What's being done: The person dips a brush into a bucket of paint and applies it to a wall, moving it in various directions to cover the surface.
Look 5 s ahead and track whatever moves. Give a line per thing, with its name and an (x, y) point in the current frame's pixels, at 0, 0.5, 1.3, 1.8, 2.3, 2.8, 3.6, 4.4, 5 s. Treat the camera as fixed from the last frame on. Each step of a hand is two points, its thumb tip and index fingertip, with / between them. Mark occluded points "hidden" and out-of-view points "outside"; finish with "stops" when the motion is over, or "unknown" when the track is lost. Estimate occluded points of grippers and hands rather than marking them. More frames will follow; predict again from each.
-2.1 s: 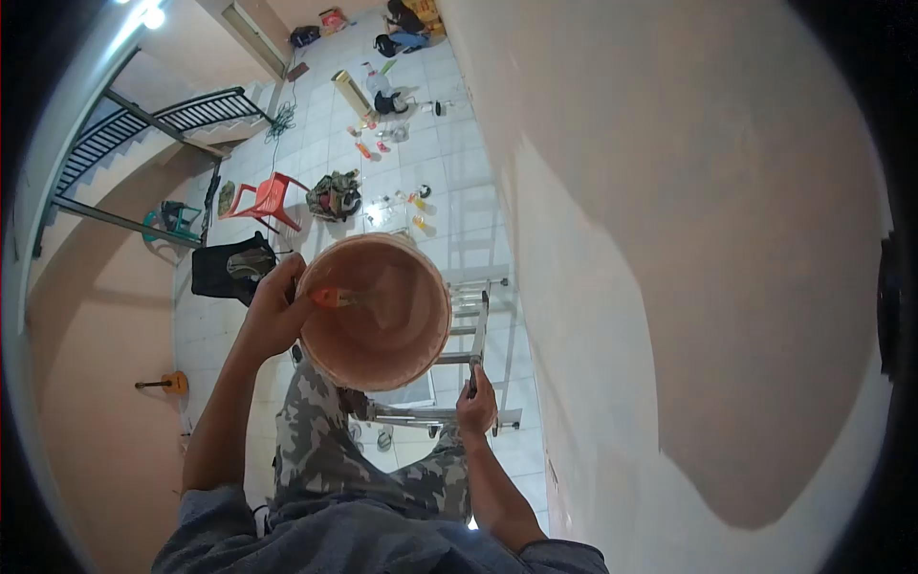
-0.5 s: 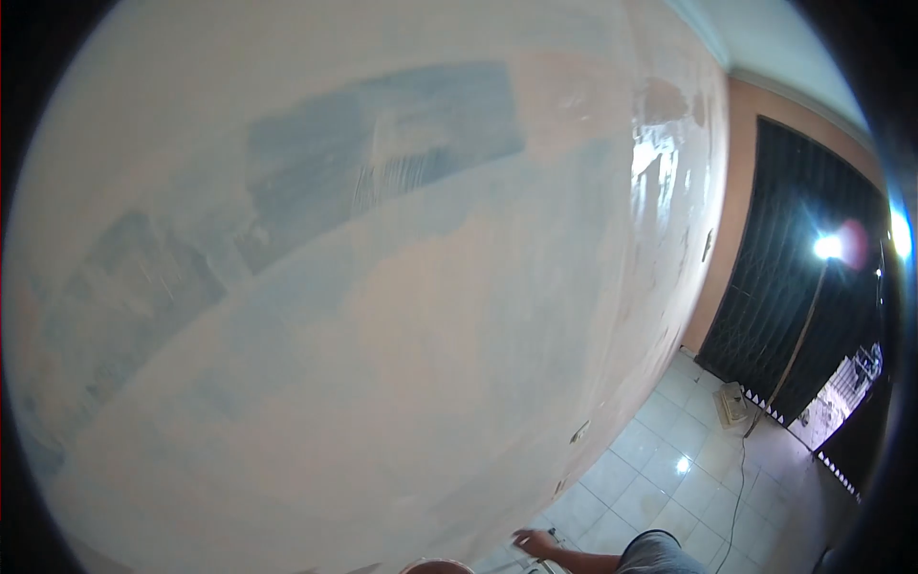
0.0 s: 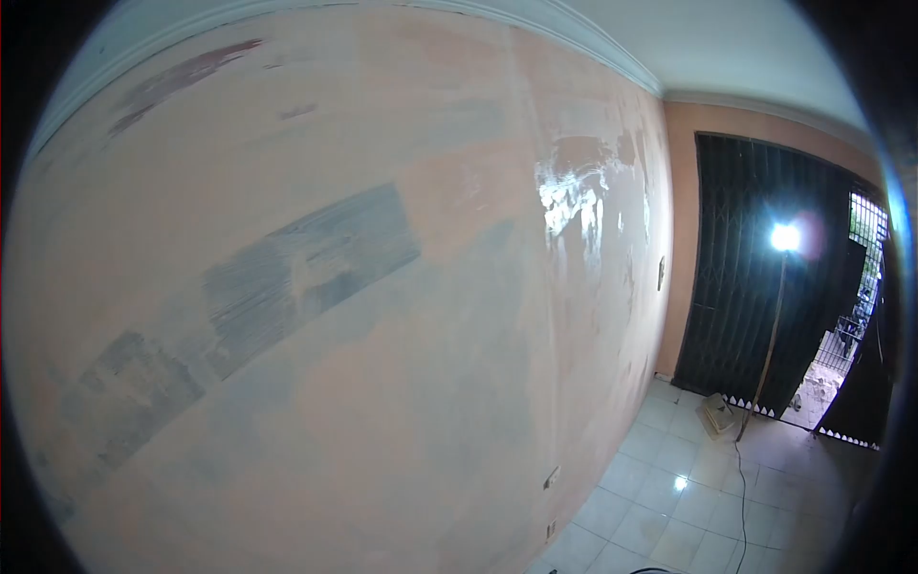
small bucket of peach paint: hidden hidden outside (508, 566) (514, 568) (508, 568) (493, 567) (486, 562) (486, 562)
wide paintbrush with orange-tipped handle: hidden hidden outside (523, 555) (524, 557) (512, 558) (520, 511) (415, 250) (508, 229)

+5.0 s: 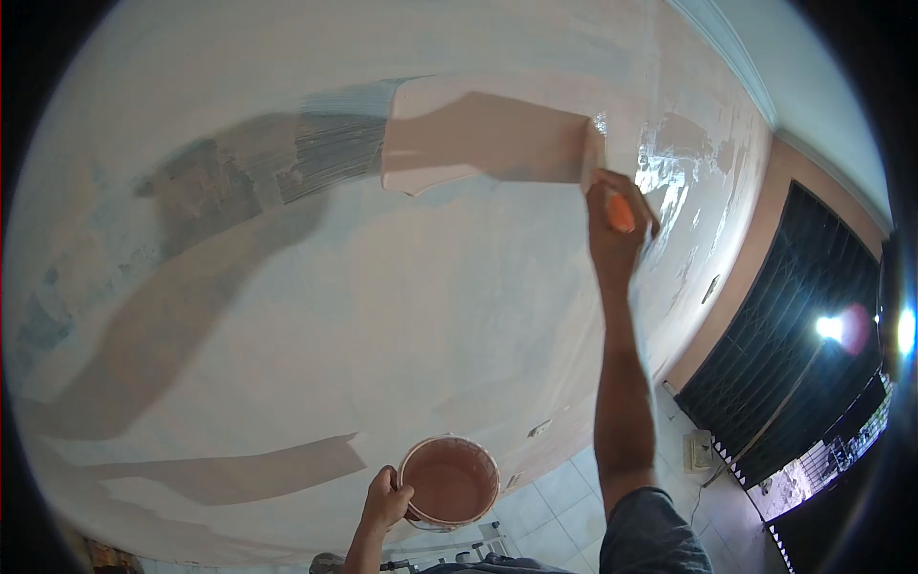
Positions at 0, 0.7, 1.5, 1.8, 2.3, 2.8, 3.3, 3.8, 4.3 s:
small bucket of peach paint: (449, 482) (442, 483) (421, 478) (415, 476) stops
wide paintbrush with orange-tipped handle: (601, 175) (450, 287) (659, 62) outside outside outside outside outside outside
left hand: (407, 489)/(402, 486) (403, 489)/(398, 487) (385, 491)/(378, 488) (378, 488)/(371, 485) (376, 487)/(367, 485) (378, 490)/(369, 489) stops
right hand: (597, 188)/(599, 177) (469, 313)/(469, 295) (658, 61)/(661, 57) outside outside outside unknown

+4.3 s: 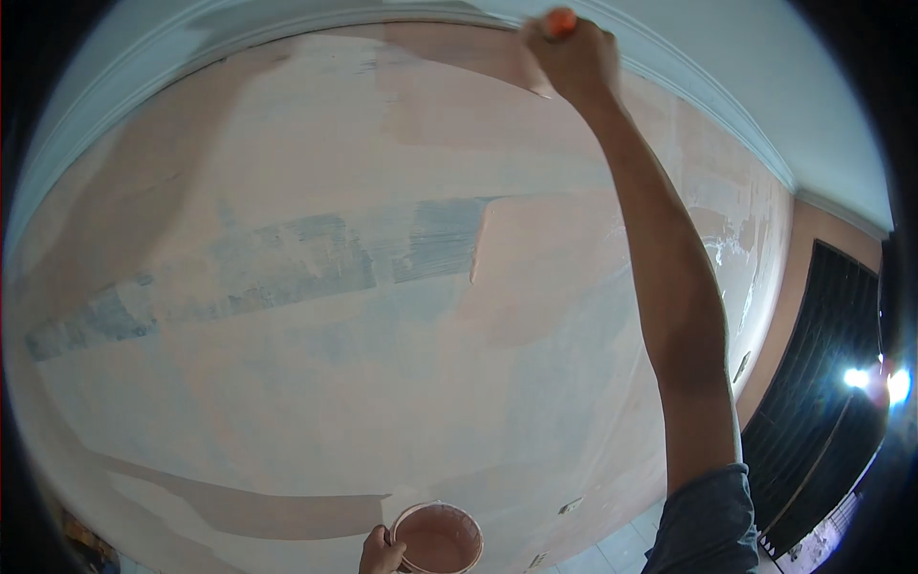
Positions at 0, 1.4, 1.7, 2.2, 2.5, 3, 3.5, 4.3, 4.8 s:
wide paintbrush with orange-tipped handle: (546, 39) (698, 177) (662, 157) (654, 107) (675, 162) (642, 383) (672, 221) (654, 254) (611, 419)
right hand: (533, 32)/(557, 34) (696, 169)/(693, 164) (648, 148)/(652, 145) (671, 97)/(661, 92) (688, 164)/(686, 164) (651, 374)/(650, 374) (689, 228)/(683, 224) (666, 256)/(662, 252) (621, 415)/(619, 414)

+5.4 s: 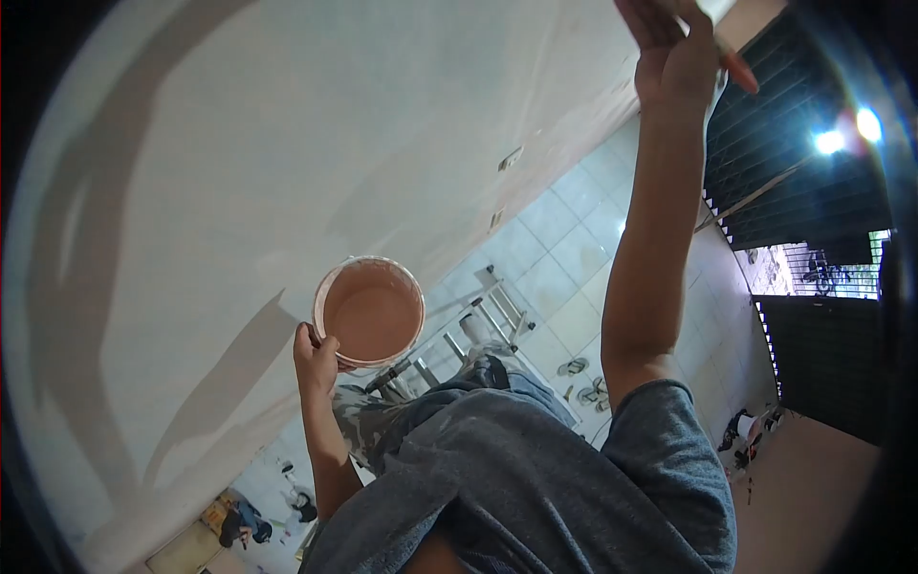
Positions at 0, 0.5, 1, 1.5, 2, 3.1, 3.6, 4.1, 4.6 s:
wide paintbrush with orange-tipped handle: (726, 55) (540, 149) (381, 283) hidden hidden hidden hidden hidden hidden
right hand: outside (575, 148)/(561, 142) (388, 275)/(389, 268) unknown

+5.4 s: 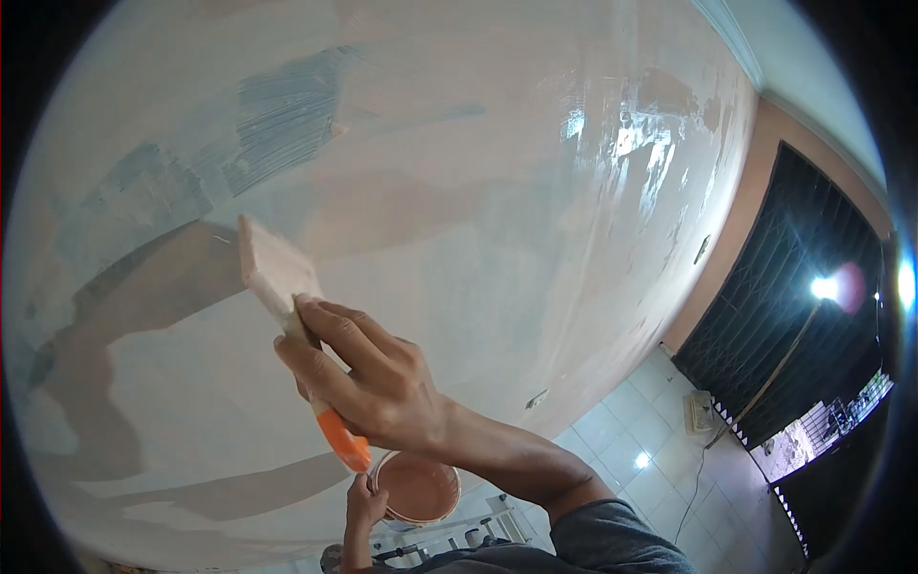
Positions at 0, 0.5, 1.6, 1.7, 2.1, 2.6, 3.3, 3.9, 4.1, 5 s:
wide paintbrush with orange-tipped handle: (297, 316) (579, 190) (579, 285) (596, 243) (567, 310) (628, 124) (601, 234) (559, 332) (561, 339) (437, 363)
right hand: (314, 359)/(303, 331) (586, 205)/(588, 191) (598, 286)/(594, 279) (617, 258)/(612, 251) (582, 306)/(579, 304) (643, 129)/(636, 123) (619, 247)/(611, 239) (578, 341)/(572, 336) (578, 343)/(576, 336) (461, 375)/(450, 370)

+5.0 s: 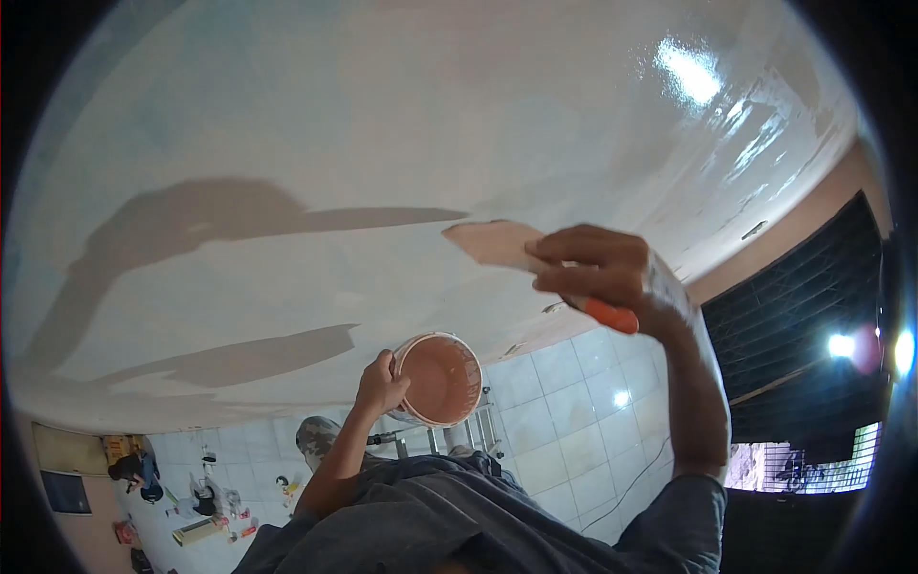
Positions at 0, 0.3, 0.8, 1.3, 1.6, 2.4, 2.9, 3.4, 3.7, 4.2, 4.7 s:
wide paintbrush with orange-tipped handle: (531, 258) (530, 223) (539, 238) (641, 254) (630, 226) (637, 229) (651, 213) (659, 220) (657, 211) (665, 208) (694, 230)
right hand: (558, 285)/(550, 274) (549, 255)/(540, 249) (558, 272)/(557, 265) (654, 270)/(653, 260) (642, 238)/(641, 229) (649, 235)/(650, 223) (665, 217)/(666, 206) (668, 221)/(666, 211) (670, 216)/(668, 206) (685, 209)/(684, 199) (712, 246)/(712, 232)

